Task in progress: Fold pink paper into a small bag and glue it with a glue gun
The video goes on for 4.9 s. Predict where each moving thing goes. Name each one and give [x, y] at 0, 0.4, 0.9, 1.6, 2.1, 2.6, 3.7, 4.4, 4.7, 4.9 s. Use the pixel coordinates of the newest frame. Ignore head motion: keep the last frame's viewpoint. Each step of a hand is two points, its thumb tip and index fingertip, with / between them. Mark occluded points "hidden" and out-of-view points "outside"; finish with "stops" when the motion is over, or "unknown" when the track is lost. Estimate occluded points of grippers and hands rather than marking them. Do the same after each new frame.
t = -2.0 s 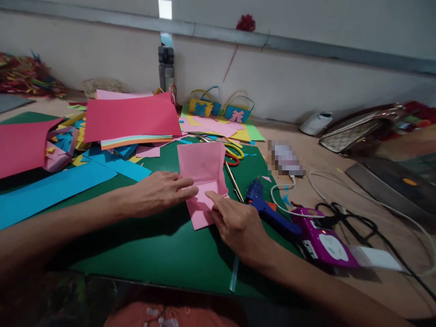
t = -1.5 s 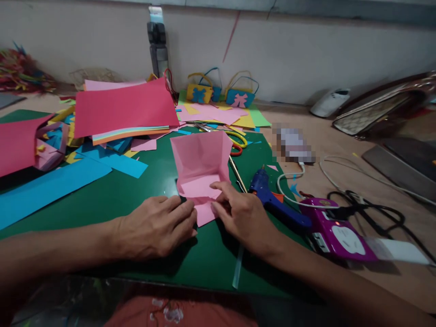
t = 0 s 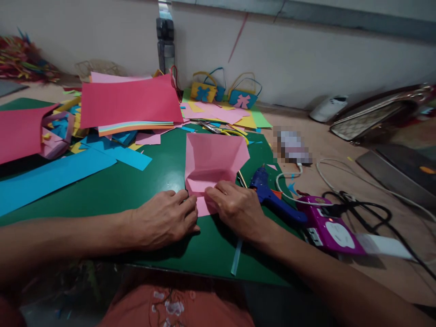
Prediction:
pink folded paper bag: [213, 173] [214, 174] [216, 177] [214, 176] [214, 175] [216, 171] [206, 154] [211, 157] [199, 172] [210, 183]
left hand: [198, 228]/[192, 212] [197, 224]/[194, 211] [197, 224]/[194, 213] [195, 223]/[195, 200] [196, 224]/[198, 211] [196, 224]/[194, 217] [197, 210]/[185, 208] [181, 154]/[180, 134] [192, 180]/[218, 161] [194, 197]/[204, 186]
right hand: [216, 192]/[209, 196] [214, 197]/[208, 198] [237, 198]/[222, 194] [217, 200]/[210, 197] [213, 199]/[210, 195] [214, 194]/[209, 188] [223, 188]/[219, 192] [245, 174]/[241, 182] [244, 168]/[238, 179] [242, 153]/[238, 166]

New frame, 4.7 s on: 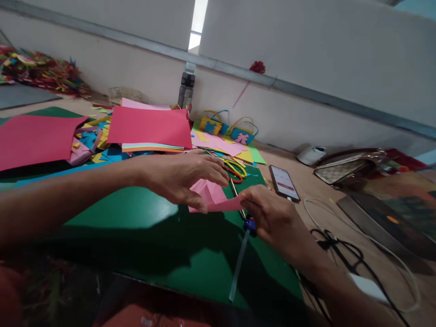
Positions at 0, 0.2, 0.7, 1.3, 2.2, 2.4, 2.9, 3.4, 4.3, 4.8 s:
pink folded paper bag: [210, 197] [218, 208] [201, 227] [198, 225] [198, 224] [198, 224] [199, 222] [197, 217] [213, 209] [207, 207]
left hand: [205, 204]/[227, 191] [205, 218]/[213, 210] [200, 242]/[196, 232] [197, 253]/[193, 245] [196, 251]/[190, 239] [197, 252]/[188, 238] [199, 247]/[191, 236] [207, 230]/[186, 219] [188, 219]/[190, 216] [185, 221]/[191, 218]
right hand: [246, 199]/[241, 207] [246, 187]/[241, 197] [215, 224]/[224, 216] [213, 219]/[229, 220] [213, 218]/[226, 219] [212, 216]/[221, 217] [211, 214]/[219, 217] [212, 211]/[225, 213] [220, 244]/[206, 235] [205, 235]/[199, 229]

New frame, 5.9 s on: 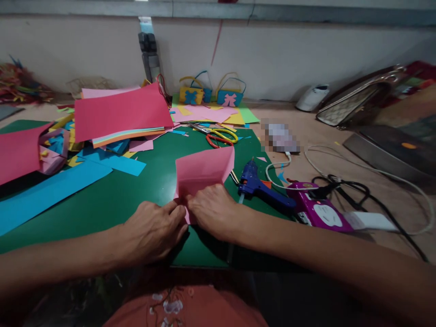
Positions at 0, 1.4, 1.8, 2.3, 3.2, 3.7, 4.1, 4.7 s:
left hand: [185, 223]/[179, 221] [192, 230]/[183, 217] [199, 236]/[193, 207] [202, 234]/[196, 202] [191, 231]/[179, 223] stops
right hand: [193, 207]/[193, 207] [223, 217]/[199, 198] [229, 231]/[197, 207] [216, 213]/[199, 198] [189, 206]/[191, 207] [189, 211]/[194, 213] [200, 216]/[197, 212] [200, 221]/[195, 216]

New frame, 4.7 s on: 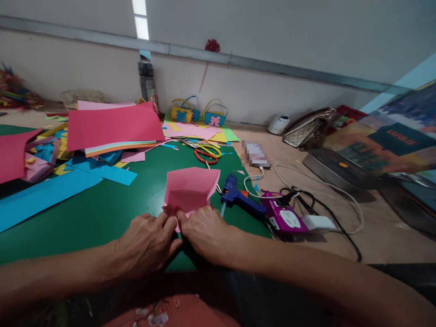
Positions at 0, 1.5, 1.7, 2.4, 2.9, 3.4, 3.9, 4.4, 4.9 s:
pink folded paper bag: [189, 195] [182, 173] [182, 173] [181, 171] [180, 169] [180, 174] [182, 177] [180, 176] [178, 177]
left hand: [177, 235]/[167, 230] [178, 199]/[178, 192] unknown
right hand: [186, 226]/[182, 223] [258, 151]/[257, 145] [256, 153]/[257, 147] [260, 147]/[261, 141] [228, 177]/[218, 178] [196, 201]/[187, 193] [197, 201]/[191, 201] [193, 206]/[186, 208] [197, 208]/[192, 200]

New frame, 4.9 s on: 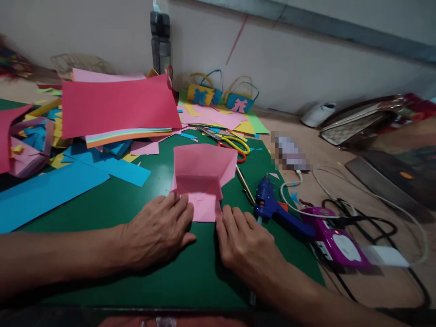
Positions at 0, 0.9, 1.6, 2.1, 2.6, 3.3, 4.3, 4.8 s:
pink folded paper bag: [201, 182] [201, 179] [203, 186] [205, 188] [200, 186] [207, 171] [208, 185] [193, 181]
left hand: [194, 233]/[189, 211] [183, 218]/[187, 216] [153, 231]/[177, 213] [139, 231]/[179, 214] [160, 211]/[180, 201] [183, 194]/[176, 180] [185, 197]/[179, 205] [169, 193]/[188, 176]
right hand: [228, 227]/[218, 212] [223, 214]/[210, 201] [231, 213]/[213, 204] [233, 212]/[216, 206] [232, 212]/[218, 206] [217, 191]/[204, 194] [216, 196]/[205, 191] [196, 181]/[206, 180]

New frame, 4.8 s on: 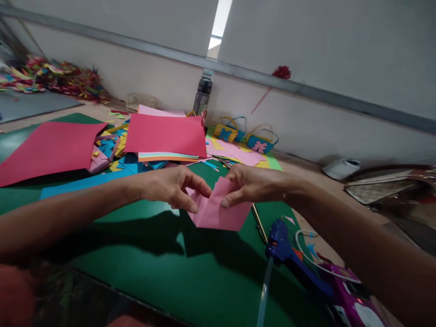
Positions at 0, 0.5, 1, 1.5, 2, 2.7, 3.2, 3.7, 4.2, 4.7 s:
pink folded paper bag: [217, 207] [203, 209] [202, 206] [204, 206] [201, 209] [204, 205] [208, 205] [205, 215] [203, 212] [205, 205]
left hand: [198, 212]/[212, 202] [196, 226]/[194, 219] [201, 221]/[192, 220] [200, 220]/[192, 218] [203, 219]/[188, 217] [203, 213]/[188, 215] [204, 207]/[185, 207] [202, 222]/[189, 227] [193, 221]/[192, 226] [194, 229]/[194, 239]
right hand: [220, 207]/[226, 209] [212, 208]/[216, 202] [215, 205]/[213, 201] [220, 209]/[219, 202] [217, 211]/[219, 212] [224, 211]/[229, 225] [235, 214]/[233, 230] [215, 223]/[221, 227] [210, 213]/[217, 221] [214, 223]/[215, 235]

